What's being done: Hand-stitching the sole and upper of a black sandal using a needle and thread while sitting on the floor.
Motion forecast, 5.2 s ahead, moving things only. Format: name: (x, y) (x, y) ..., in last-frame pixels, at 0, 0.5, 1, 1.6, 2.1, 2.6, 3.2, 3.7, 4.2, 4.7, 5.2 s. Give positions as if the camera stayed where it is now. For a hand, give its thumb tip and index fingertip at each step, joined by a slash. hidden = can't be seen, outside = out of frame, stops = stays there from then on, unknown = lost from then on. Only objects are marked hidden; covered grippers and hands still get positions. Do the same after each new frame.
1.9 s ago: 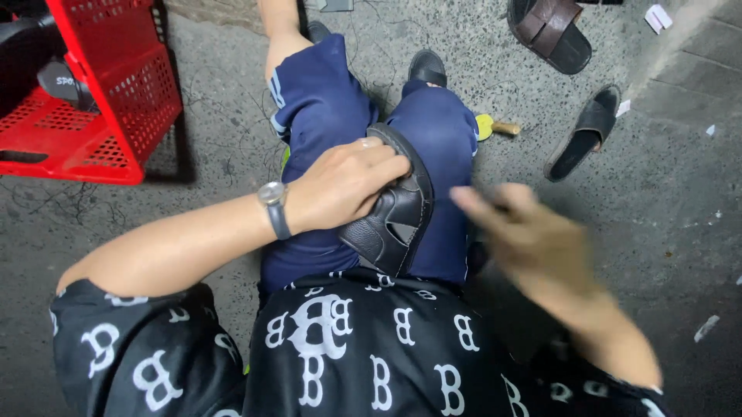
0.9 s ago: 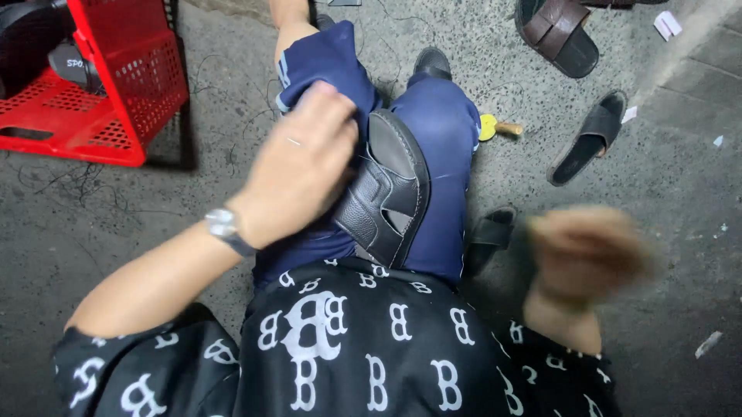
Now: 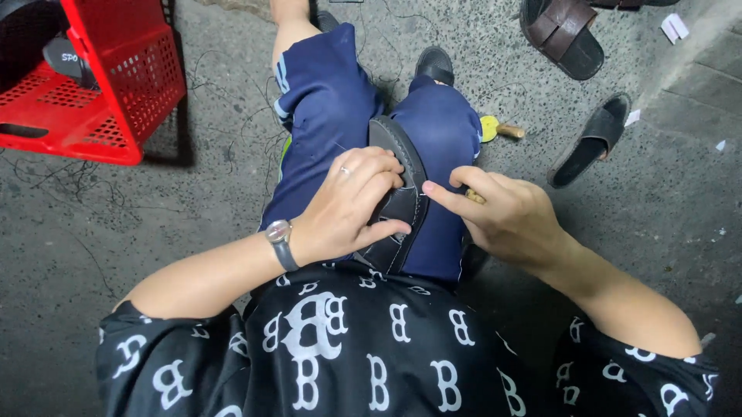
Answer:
wooden-handled stitching awl: (471, 195) (440, 195) (442, 200) (448, 203) (454, 206) (632, 186) hidden hidden (439, 200) (437, 226) (434, 252)
thin sewing thread: (381, 171) (392, 179) (403, 186) (415, 190) (425, 193) (451, 186) (361, 162) (380, 176) (398, 189) (399, 196) (399, 201)
left hand: (411, 230)/(399, 185) (425, 227)/(407, 193) (385, 190)/(382, 191) (391, 176)/(404, 170) (366, 179)/(401, 170) (286, 107)/(273, 79) (334, 99)/(332, 121) (425, 234)/(406, 172) (380, 199)/(374, 171) (396, 203)/(403, 178) (342, 187)/(400, 168)
right hand: (468, 195)/(428, 189) (464, 206)/(428, 187) (438, 214)/(432, 190) (487, 217)/(455, 189) (442, 212)/(451, 209) (614, 160)/(599, 143) (438, 201)/(412, 174) (461, 208)/(427, 188) (429, 211)/(423, 192) (428, 209)/(429, 190) (423, 257)/(397, 245)

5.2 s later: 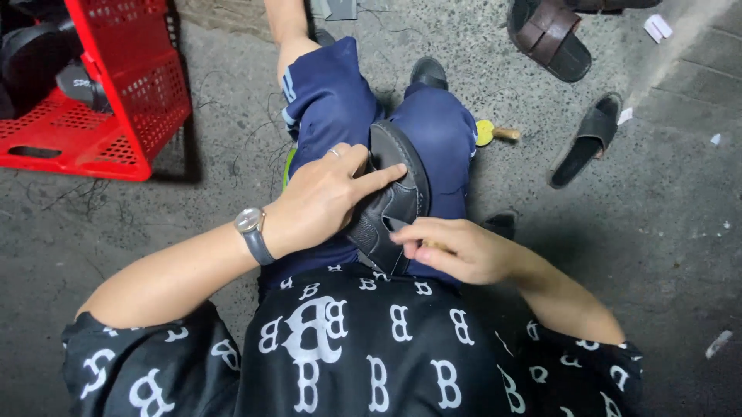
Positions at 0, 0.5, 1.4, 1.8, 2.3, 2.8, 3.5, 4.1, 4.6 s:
wooden-handled stitching awl: (436, 244) (689, 248) (470, 179) (442, 183) (442, 193) (441, 191) (457, 195) (559, 172) (657, 150)
thin sewing thread: (400, 197) (345, 154) (392, 171) (393, 175) (394, 180) (401, 182) (414, 186) (426, 189) hidden
left hand: (345, 186)/(400, 165) (266, 120)/(261, 109) (369, 167)/(363, 145) (421, 215)/(406, 166) (382, 184)/(372, 182) (362, 210)/(368, 215) (398, 204)/(400, 175) (358, 184)/(390, 157) (259, 116)/(249, 99)
right hand: (425, 250)/(400, 239) (622, 222)/(635, 217) (463, 181)/(428, 174) (473, 193)/(432, 178) (434, 203)/(428, 180) (429, 201)/(427, 182) (455, 202)/(429, 184) (437, 203)/(434, 190) (626, 123)/(629, 103)

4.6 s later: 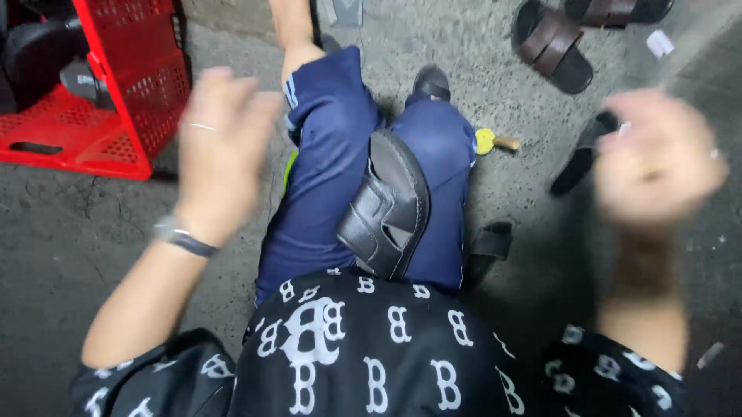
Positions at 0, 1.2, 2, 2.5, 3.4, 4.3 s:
wooden-handled stitching awl: (652, 175) hidden (441, 196) (438, 197) (459, 232) outside
thin sewing thread: hidden (439, 206) (376, 190) (335, 179) (405, 204) (352, 164)
left hand: (267, 128)/(258, 111) (392, 186)/(393, 173) (413, 218)/(404, 175) (406, 219)/(401, 219) (349, 221)/(371, 156) (258, 108)/(222, 119)
right hand: (623, 147)/(626, 129) (439, 186)/(415, 179) (457, 199)/(428, 189) (435, 207)/(428, 190) (430, 232)/(416, 231) (704, 173)/(697, 175)

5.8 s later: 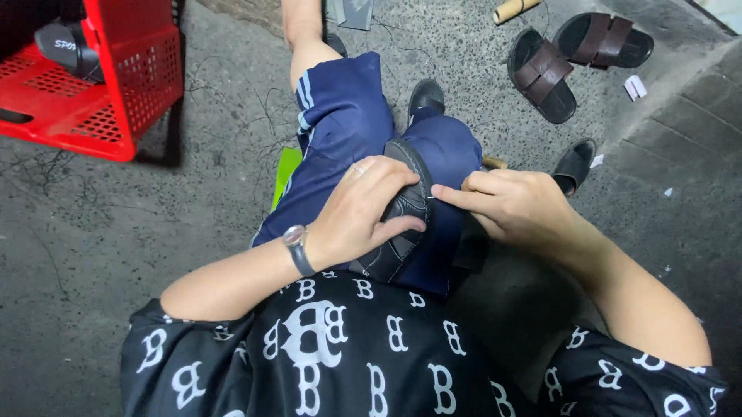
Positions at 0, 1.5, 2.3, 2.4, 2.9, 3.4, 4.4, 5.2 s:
black leather sandal with white stitching: (398, 213) (378, 222) (393, 215) (396, 214) (400, 207) (396, 208) (394, 224) (382, 235)
wooden-handled stitching awl: (452, 198) (431, 246) (430, 244) (429, 244) (437, 240) (442, 253) (453, 285) (635, 285)
thin sewing thread: hidden hidden (407, 260) (406, 245) (406, 232) (407, 287) (408, 275) (429, 250)
right hand: (468, 198)/(443, 192) (425, 254)/(425, 234) (422, 243)/(423, 231) (422, 241)/(425, 230) (424, 236)/(422, 225) (433, 259)/(428, 251) (434, 273)/(424, 263) (661, 276)/(633, 281)

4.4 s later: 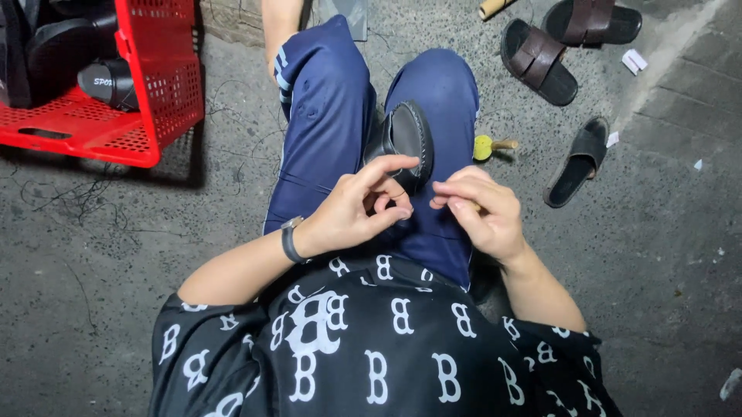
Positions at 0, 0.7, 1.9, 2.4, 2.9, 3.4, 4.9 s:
black leather sandal with white stitching: (400, 147) (389, 159) (396, 137) (398, 139) (396, 128) (396, 148) (389, 143)
wooden-handled stitching awl: (470, 205) (672, 196) (437, 160) (441, 168) (446, 177) (450, 185) hidden
thin sewing thread: (422, 202) (439, 168) hidden (405, 173) (368, 152) (329, 130) hidden
left hand: (406, 213)/(416, 164) (225, 23)/outside (409, 169)/(404, 139) (415, 163)/(398, 149) (428, 174)/(430, 150) (363, 168)/(388, 122) (414, 187)/(431, 148)
right hand: (448, 197)/(436, 187) (698, 178)/(669, 194) (454, 174)/(429, 154) (430, 167)/(427, 158) (449, 181)/(433, 160) (430, 181)/(418, 180) (420, 163)/(400, 150)

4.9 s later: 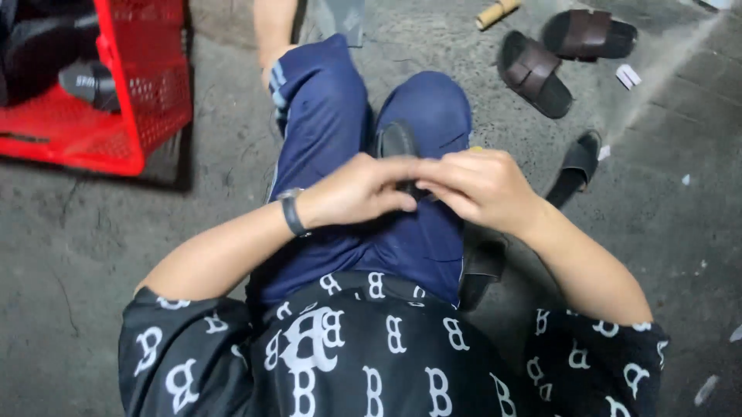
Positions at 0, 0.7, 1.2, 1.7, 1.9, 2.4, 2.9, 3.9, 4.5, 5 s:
black leather sandal with white stitching: (397, 158) (412, 156) (407, 151) (413, 145) (409, 159) (406, 165) (397, 168) (397, 168) (404, 153) (404, 140)
wooden-handled stitching awl: hidden (451, 174) (450, 188) (449, 203) (449, 210) (486, 201) (694, 228) (466, 174) (440, 173) hidden
thin sewing thread: hidden hidden (422, 174) (467, 190) (416, 185) (412, 178) (633, 188) (409, 166) (415, 166) hidden
left hand: (418, 206)/(441, 170) (427, 182)/(423, 156) (415, 203)/(424, 208) (436, 183)/(441, 149) (398, 171)/(417, 141) (392, 209)/(410, 151) (329, 104)/(304, 103) (257, 38)/(216, 27) (419, 189)/(405, 187) (443, 187)/(453, 153)
right hand: (427, 182)/(408, 168) (467, 186)/(443, 164) (440, 186)/(438, 166) (497, 218)/(487, 184) (427, 200)/(412, 200) (457, 185)/(460, 182) (699, 229)/(692, 229) (470, 174)/(444, 163) (439, 182)/(438, 165) (492, 200)/(472, 169)

